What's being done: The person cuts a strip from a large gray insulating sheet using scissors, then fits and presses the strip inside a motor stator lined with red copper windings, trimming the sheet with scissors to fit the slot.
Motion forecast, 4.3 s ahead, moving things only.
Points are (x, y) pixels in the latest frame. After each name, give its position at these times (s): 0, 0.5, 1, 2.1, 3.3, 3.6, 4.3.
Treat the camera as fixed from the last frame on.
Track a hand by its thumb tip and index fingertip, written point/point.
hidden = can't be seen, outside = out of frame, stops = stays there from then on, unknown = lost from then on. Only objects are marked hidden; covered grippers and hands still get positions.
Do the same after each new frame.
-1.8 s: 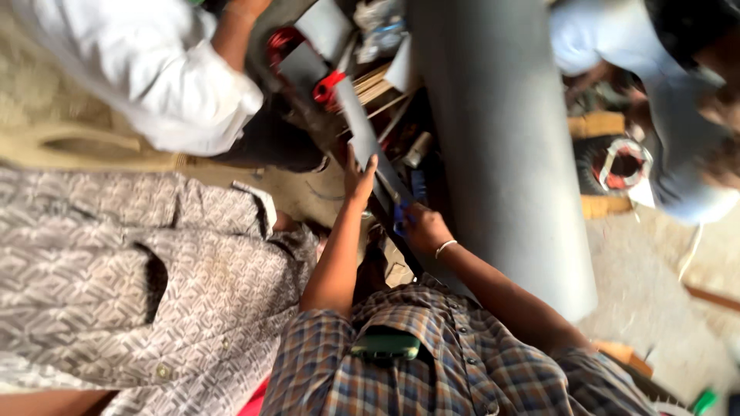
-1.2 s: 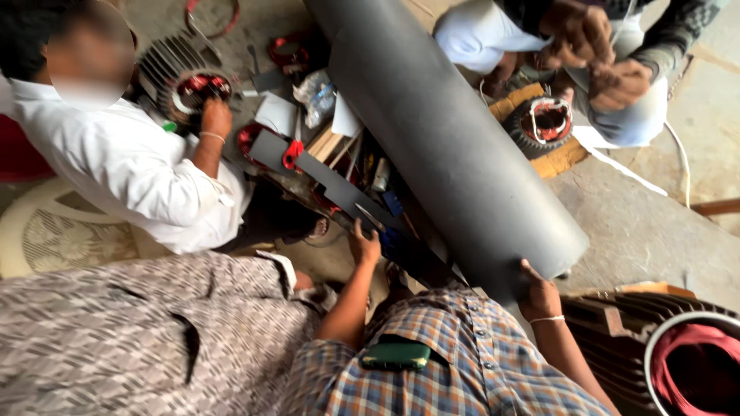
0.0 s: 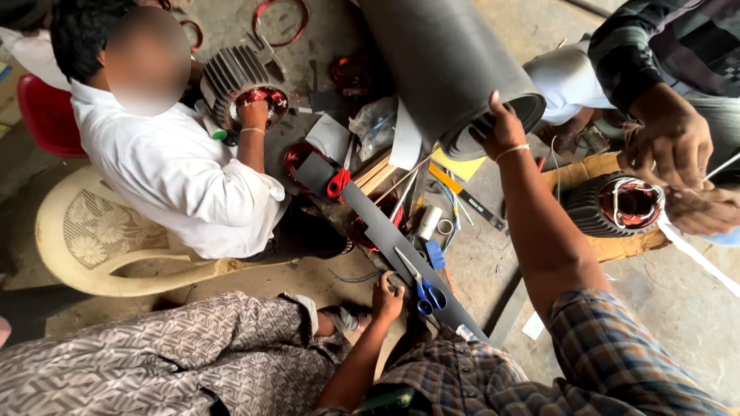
large gray insulating sheet roll: (439, 52) (401, 43) (488, 53) hidden (517, 108) stops
long dark gray insulating strip: (393, 245) (393, 245) (393, 245) (491, 328) (587, 335) stops
left hand: (409, 276)/(393, 255) (400, 285)/(382, 265) (400, 280)/(383, 265) (449, 298)/(429, 284) (391, 357)/(392, 333) (448, 372)/(450, 350) outside
right hand: (488, 80)/(490, 83) (427, 111)/(427, 99) (468, 67)/(477, 57) (575, 383)/(580, 383) outside outside outside

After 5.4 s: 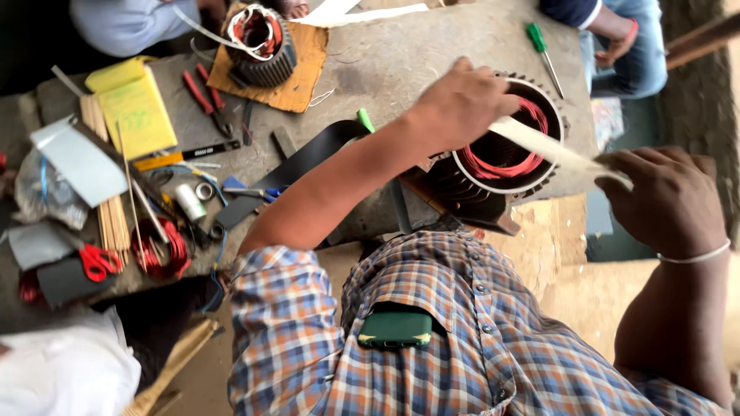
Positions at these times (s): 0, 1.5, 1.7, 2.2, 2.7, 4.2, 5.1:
white insulating paper strip: (549, 147) (472, 126) (470, 127) (473, 133) (486, 150) (503, 173) (494, 160)
left hand: (496, 109)/(500, 112) (494, 126)/(497, 130) (492, 124)/(494, 129) (497, 126)/(496, 130) (487, 146)/(487, 156) (485, 167)/(481, 170) (475, 138)/(469, 136)
right hand: (587, 180)/(595, 158) (494, 150)/(501, 152) (494, 149)/(498, 153) (493, 160)/(496, 157) (508, 174)/(509, 173) (516, 178)/(509, 182) (488, 175)/(496, 171)

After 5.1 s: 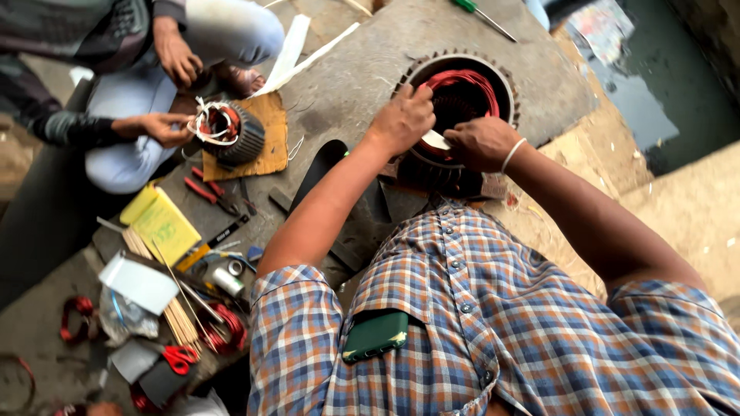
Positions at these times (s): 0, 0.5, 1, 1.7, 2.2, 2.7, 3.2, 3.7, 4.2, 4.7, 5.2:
long dark gray insulating strip: (321, 164) (321, 164) (321, 164) (321, 164) (321, 164) (321, 164) (321, 164) (321, 164) (321, 164) (321, 187) (368, 205)
white insulating paper strip: (435, 140) (434, 132) (438, 124) (425, 99) (420, 97) (422, 89) (433, 79) (429, 82) (451, 113) (439, 156) (439, 156)
left hand: (424, 124)/(418, 124) (419, 125)/(414, 128) (419, 120)/(416, 120) (458, 146)/(457, 130) (474, 155)/(456, 153) (462, 140)/(452, 123) (407, 122)/(402, 123) (403, 123)/(397, 126) (414, 131)/(405, 129) (387, 184)/(368, 175) (447, 184)/(436, 174)
right hand: (450, 151)/(456, 144) (437, 153)/(448, 149) (436, 149)/(437, 145) (480, 139)/(476, 132) (477, 145)/(483, 145) (479, 154)/(466, 128) (451, 158)/(449, 153) (450, 164)/(448, 158) (453, 149)/(461, 141) (481, 121)/(487, 112) (477, 211)/(461, 179)

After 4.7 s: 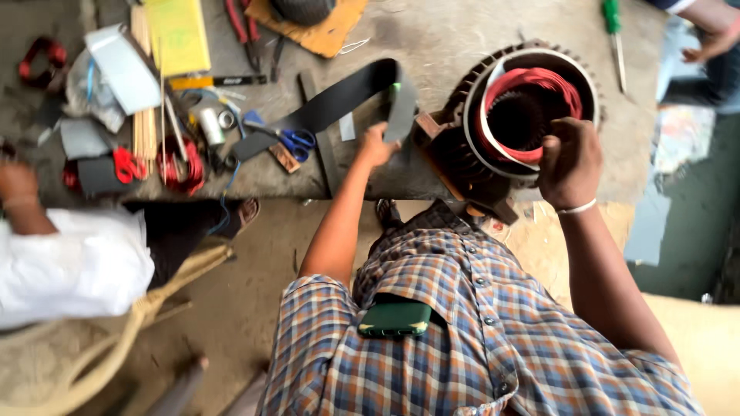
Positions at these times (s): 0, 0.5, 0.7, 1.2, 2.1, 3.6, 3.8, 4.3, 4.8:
long dark gray insulating strip: (347, 95) (382, 144) (385, 146) (462, 107) (429, 45) (498, 71) (495, 59) (505, 51) (524, 48)
left hand: (409, 135)/(397, 115) (465, 171)/(461, 155) (438, 171)/(412, 150) (394, 75)/(396, 62) (421, 57)/(433, 47) (467, 142)/(461, 145) (465, 136)/(461, 141) (468, 133)/(466, 138) (473, 118)/(467, 121)
right hand: (541, 133)/(552, 128) (475, 212)/(484, 174) (510, 191)/(513, 179) (582, 192)/(595, 190) (494, 197)/(499, 180) (489, 185)/(487, 179) (527, 192)/(516, 186) (488, 169)/(489, 155) (476, 155)/(482, 149)

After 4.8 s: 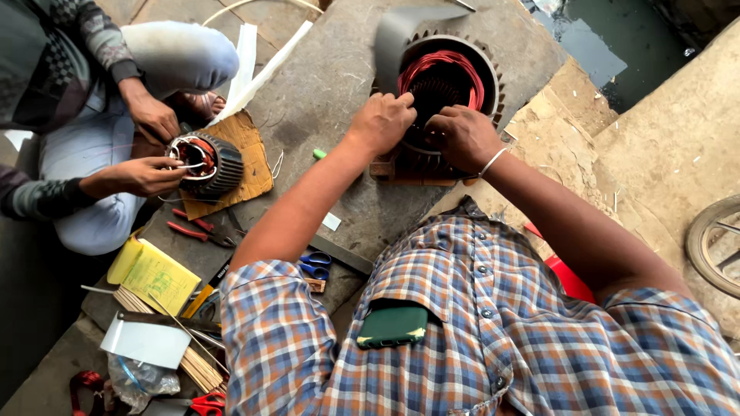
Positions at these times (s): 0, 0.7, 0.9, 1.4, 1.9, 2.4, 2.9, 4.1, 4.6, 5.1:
long dark gray insulating strip: (388, 49) (411, 44) (416, 40) (416, 31) (410, 30) (429, 43) (400, 44) (472, 48) (473, 50) (466, 46)
left hand: (404, 119)/(401, 125) (410, 110)/(411, 111) (413, 108)/(412, 110) (414, 101)/(415, 102) (408, 92)/(395, 81) (385, 90)/(379, 87) (377, 98)/(367, 78) (381, 103)/(371, 96) (389, 117)/(383, 117) (410, 132)/(397, 127)
right hand: (432, 139)/(431, 131) (427, 131)/(430, 125) (427, 126)/(429, 121) (424, 124)/(428, 120) (456, 20)/outside (447, 26)/(445, 15) (407, 29)/(401, 28) (381, 91)/(375, 94) (379, 111)/(372, 118) (389, 125)/(385, 129)

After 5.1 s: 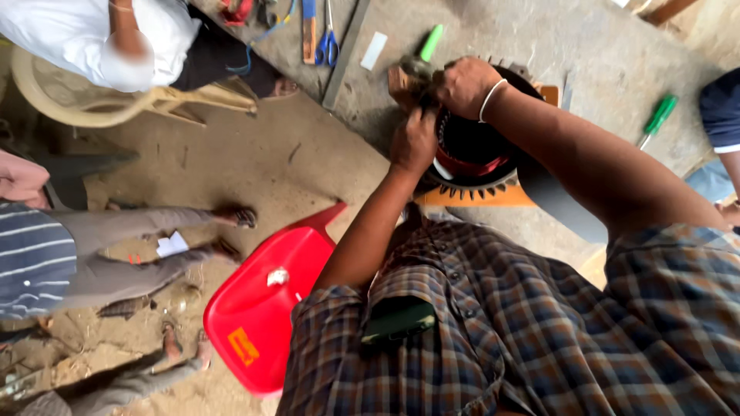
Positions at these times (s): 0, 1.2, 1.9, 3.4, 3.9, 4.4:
long dark gray insulating strip: (532, 168) (549, 152) (551, 173) (527, 176) (525, 151) (531, 147)
left hand: (431, 114)/(437, 100) (439, 155)/(435, 153) (451, 159)/(446, 161) (466, 92)/(473, 84) (467, 75)/(465, 57) (455, 74)/(459, 37)
right hand: (443, 94)/(442, 93) (452, 173)/(454, 173) (458, 177)/(461, 176) (478, 86)/(474, 76) (465, 81)/(473, 60) (487, 65)/(473, 39)

